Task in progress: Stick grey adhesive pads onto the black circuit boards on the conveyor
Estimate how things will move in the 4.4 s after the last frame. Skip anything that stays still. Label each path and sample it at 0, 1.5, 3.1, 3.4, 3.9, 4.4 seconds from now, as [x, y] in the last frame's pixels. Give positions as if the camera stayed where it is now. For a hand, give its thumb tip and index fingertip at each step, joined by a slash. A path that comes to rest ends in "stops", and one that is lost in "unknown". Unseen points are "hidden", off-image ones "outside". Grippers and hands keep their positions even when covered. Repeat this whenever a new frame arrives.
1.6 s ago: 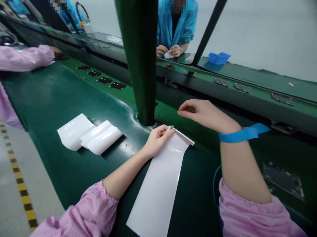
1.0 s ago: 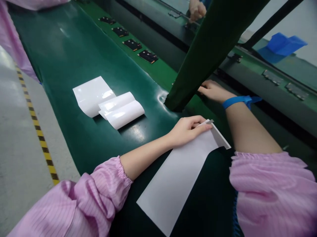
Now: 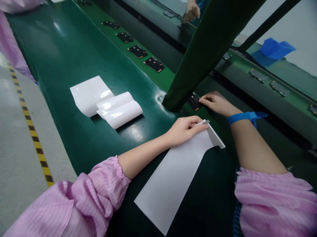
long white backing sheet with grey pads: [174, 174] [175, 181] [174, 172] [174, 174] [175, 176] [190, 184]
black circuit board: [195, 101] [227, 130] hidden hidden hidden hidden
black circuit board: [155, 65] [155, 65] hidden [193, 97] [205, 95] hidden
left hand: [210, 126]/[204, 130] [214, 128]/[205, 131] [215, 125]/[209, 126] [214, 126]/[209, 126] [214, 127]/[205, 124] [213, 125]/[200, 123]
right hand: [198, 100]/[199, 105] [219, 116]/[222, 120] unknown

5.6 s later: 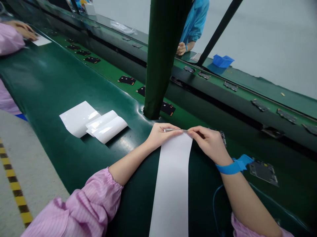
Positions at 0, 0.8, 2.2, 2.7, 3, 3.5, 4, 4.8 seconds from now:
long white backing sheet with grey pads: [172, 184] [177, 185] [180, 184] [180, 185] [181, 184] [183, 184] [183, 183] [177, 197]
black circuit board: [167, 109] [167, 109] [167, 109] [167, 109] [167, 109] [212, 135] [224, 141] outside
left hand: [182, 132]/[181, 131] [183, 132]/[182, 132] [182, 130]/[182, 128] [182, 130]/[182, 128] [182, 131]/[182, 128] [182, 131]/[181, 128] [182, 131]/[179, 128] [187, 141]/[186, 138]
right hand: [189, 131]/[186, 135] [190, 129]/[188, 136] [191, 129]/[188, 129] [191, 128]/[191, 130] [211, 125]/[210, 128] [214, 133]/[214, 136] [218, 142]/[226, 142] [201, 141]/[199, 141]

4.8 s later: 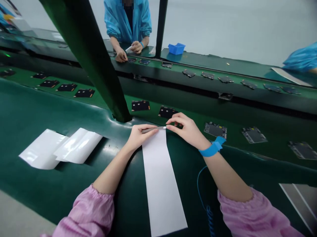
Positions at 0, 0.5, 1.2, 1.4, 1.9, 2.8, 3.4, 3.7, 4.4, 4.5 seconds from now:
long white backing sheet with grey pads: [161, 179] [159, 181] [160, 180] [160, 181] [160, 182] [158, 183] [157, 181] [158, 182] [157, 185] [157, 185]
black circuit board: [167, 113] [167, 113] [183, 118] [186, 118] [209, 117] [234, 142] stops
black circuit board: [141, 105] [141, 105] [141, 105] [141, 105] [141, 105] [141, 105] [178, 117] [183, 118] [191, 126] [191, 132]
right hand: [168, 126]/[168, 126] [166, 126]/[167, 127] [185, 114]/[188, 116] [189, 116]/[193, 114] [211, 113]/[217, 110] [172, 115]/[173, 118] [182, 113]/[185, 116] [188, 114]/[190, 113] [191, 118]/[194, 117] [174, 122]/[175, 123]

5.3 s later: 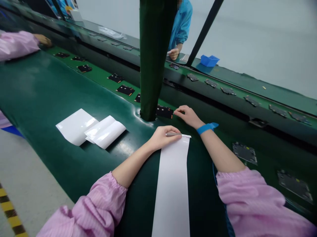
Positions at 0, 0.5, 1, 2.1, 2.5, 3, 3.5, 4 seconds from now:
long white backing sheet with grey pads: [173, 189] [172, 185] [172, 184] [184, 178] [182, 177] [180, 178] stops
black circuit board: [165, 112] [166, 115] [176, 118] hidden hidden [241, 144] stops
black circuit board: [138, 98] [138, 98] [138, 98] [138, 98] [138, 98] [138, 98] [185, 121] [191, 123]
left hand: [181, 136]/[180, 135] [181, 136]/[179, 135] [181, 136]/[178, 135] [179, 129]/[174, 128] [176, 126]/[173, 127] [177, 128]/[174, 128] stops
right hand: [174, 113]/[175, 116] [173, 112]/[174, 114] [180, 119]/[187, 118] [178, 125]/[179, 128] [178, 123]/[180, 126] [184, 113]/[184, 117] [186, 117]/[186, 120] [191, 123]/[194, 121]

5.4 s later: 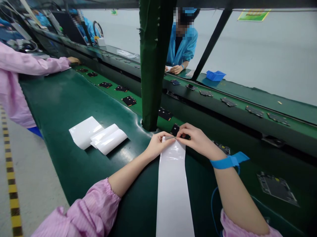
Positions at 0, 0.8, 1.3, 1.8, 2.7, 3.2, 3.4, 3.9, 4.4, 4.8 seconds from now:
black circuit board: [177, 130] [192, 138] [198, 143] [206, 148] [235, 166] stops
black circuit board: [165, 114] [165, 114] [165, 114] [165, 114] [187, 127] [200, 135] [203, 136] [209, 140] [220, 142] [230, 159]
right hand: [176, 137]/[179, 140] [197, 136]/[197, 140] [203, 142]/[205, 141] unknown

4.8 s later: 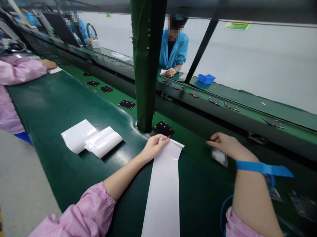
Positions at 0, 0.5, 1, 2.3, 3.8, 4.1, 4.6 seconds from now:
long white backing sheet with grey pads: [163, 192] [161, 191] [162, 191] [155, 195] [156, 197] [155, 199] [153, 201]
black circuit board: [219, 157] [226, 165] [226, 165] [226, 165] [226, 165] [226, 165] hidden
black circuit board: [164, 129] [164, 129] [164, 129] hidden [216, 160] [221, 164] [257, 174]
right hand: [209, 141]/[212, 141] [169, 137]/[170, 140] [170, 137]/[171, 140] [174, 142]/[176, 146] [220, 158]/[224, 160] [227, 166]/[231, 167] [253, 163]/[261, 166]

